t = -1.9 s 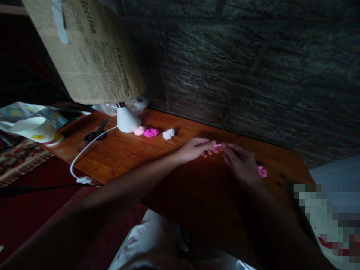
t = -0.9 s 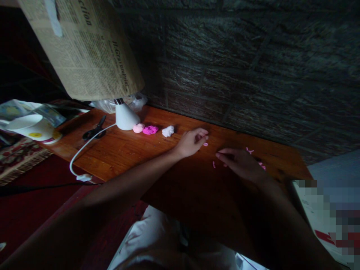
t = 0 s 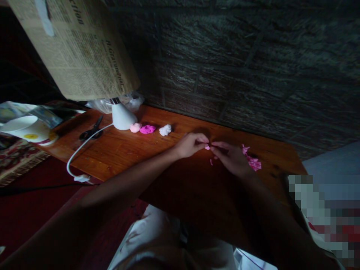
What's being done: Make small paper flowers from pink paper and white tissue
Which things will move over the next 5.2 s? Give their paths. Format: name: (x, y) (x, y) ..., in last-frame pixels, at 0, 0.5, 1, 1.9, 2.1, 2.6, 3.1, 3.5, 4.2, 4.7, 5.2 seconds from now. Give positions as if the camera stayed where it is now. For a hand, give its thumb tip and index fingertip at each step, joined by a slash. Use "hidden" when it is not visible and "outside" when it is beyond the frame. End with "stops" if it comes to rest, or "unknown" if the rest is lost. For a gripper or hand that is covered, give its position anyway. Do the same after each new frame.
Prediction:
left hand: (208, 146)/(209, 145) (211, 145)/(211, 144) (210, 146)/(211, 148) (212, 146)/(210, 147) (212, 147)/(210, 140) (212, 148)/(211, 148) (212, 146)/(211, 148) (212, 145)/(210, 149) (216, 145)/(212, 149) (213, 144)/(209, 149) (211, 146)/(210, 147)

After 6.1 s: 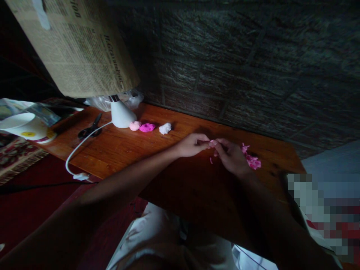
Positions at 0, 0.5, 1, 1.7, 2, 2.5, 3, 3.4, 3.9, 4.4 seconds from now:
left hand: (213, 146)/(212, 147) (212, 146)/(211, 148) (212, 144)/(211, 146) (213, 143)/(212, 144) (211, 142)/(211, 144) (214, 146)/(215, 143) (211, 142)/(212, 141) (210, 143)/(211, 144) (210, 145)/(210, 148) (205, 136)/(205, 137)
right hand: (212, 141)/(209, 145) (211, 142)/(208, 143) (213, 140)/(211, 139) (212, 141)/(211, 142) (213, 142)/(210, 139) (212, 141)/(210, 141) (210, 143)/(209, 141) (210, 145)/(208, 143) (213, 149)/(209, 148) (213, 147)/(209, 148)

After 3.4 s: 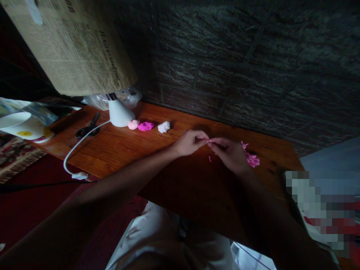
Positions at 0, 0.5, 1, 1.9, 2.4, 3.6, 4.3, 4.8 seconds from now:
thin rolled pink paper strip: (210, 158) (210, 158) (210, 158) (210, 158) (211, 159) (215, 140) (213, 137) (213, 137)
left hand: (209, 141)/(210, 142) (209, 143)/(209, 146) (204, 135)/(204, 136) (212, 142)/(212, 139) (215, 158)/(209, 156) (216, 149)/(213, 142) (214, 140)/(212, 133) (214, 140)/(213, 134)
right hand: (208, 143)/(207, 142) (211, 147)/(208, 146) (212, 145)/(207, 146) (210, 140)/(209, 138) (218, 137)/(219, 133) (219, 134)/(217, 135) (218, 136)/(219, 131) (220, 135)/(218, 132)

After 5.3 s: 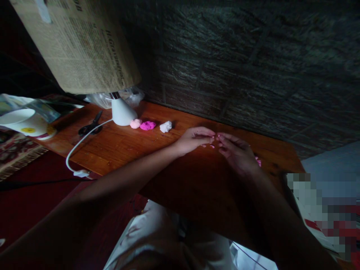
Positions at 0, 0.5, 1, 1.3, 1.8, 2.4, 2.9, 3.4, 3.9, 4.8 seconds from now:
thin rolled pink paper strip: (215, 137) (216, 143) (215, 141) (215, 142) (216, 140) (216, 138) (210, 150) stops
left hand: (215, 141)/(215, 136) (217, 149)/(216, 143) (216, 146)/(214, 139) (217, 144)/(213, 136) (216, 144)/(214, 136) (216, 143)/(213, 136) (211, 153)/(212, 151) (216, 141)/(216, 142) (212, 136)/(211, 140) (214, 134)/(211, 141)
right hand: (219, 138)/(219, 135) (218, 138)/(215, 139) (218, 136)/(216, 146) (219, 135)/(216, 144) (217, 136)/(214, 142) (218, 137)/(216, 137) (217, 136)/(215, 140) (214, 140)/(215, 136) (215, 138)/(214, 136) (214, 139)/(212, 140)

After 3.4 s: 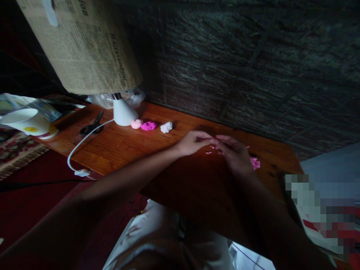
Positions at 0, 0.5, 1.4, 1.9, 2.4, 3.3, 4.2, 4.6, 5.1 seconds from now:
left hand: (215, 142)/(216, 143) (212, 138)/(210, 141) (214, 135)/(210, 143) (215, 139)/(212, 141) (216, 141)/(213, 140) (216, 141)/(213, 141) (217, 140)/(215, 142) (213, 142)/(213, 144) (211, 151)/(213, 153)

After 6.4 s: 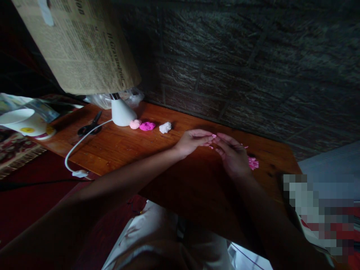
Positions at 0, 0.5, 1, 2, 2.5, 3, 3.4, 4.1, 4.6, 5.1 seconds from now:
thin rolled pink paper strip: (214, 137) (214, 137) (217, 139) (214, 138) (213, 135) (210, 137) (208, 154) stops
small pink paper scrap: (211, 147) (211, 147) (211, 147) (211, 147) (211, 147) (212, 146) (213, 142) stops
left hand: (215, 139)/(214, 136) (214, 139)/(213, 137) (218, 143)/(219, 138) (216, 138)/(216, 137) (213, 137)/(212, 135) (212, 140)/(210, 136) (209, 160)/(211, 155) (214, 142)/(213, 142) stops
right hand: (215, 139)/(217, 134) (216, 138)/(216, 134) (217, 137)/(216, 133) (217, 139)/(215, 134) (223, 135)/(220, 133) (212, 146)/(210, 148) (211, 142)/(211, 140) (210, 142)/(214, 138) (213, 141)/(216, 137) (213, 140)/(211, 141)

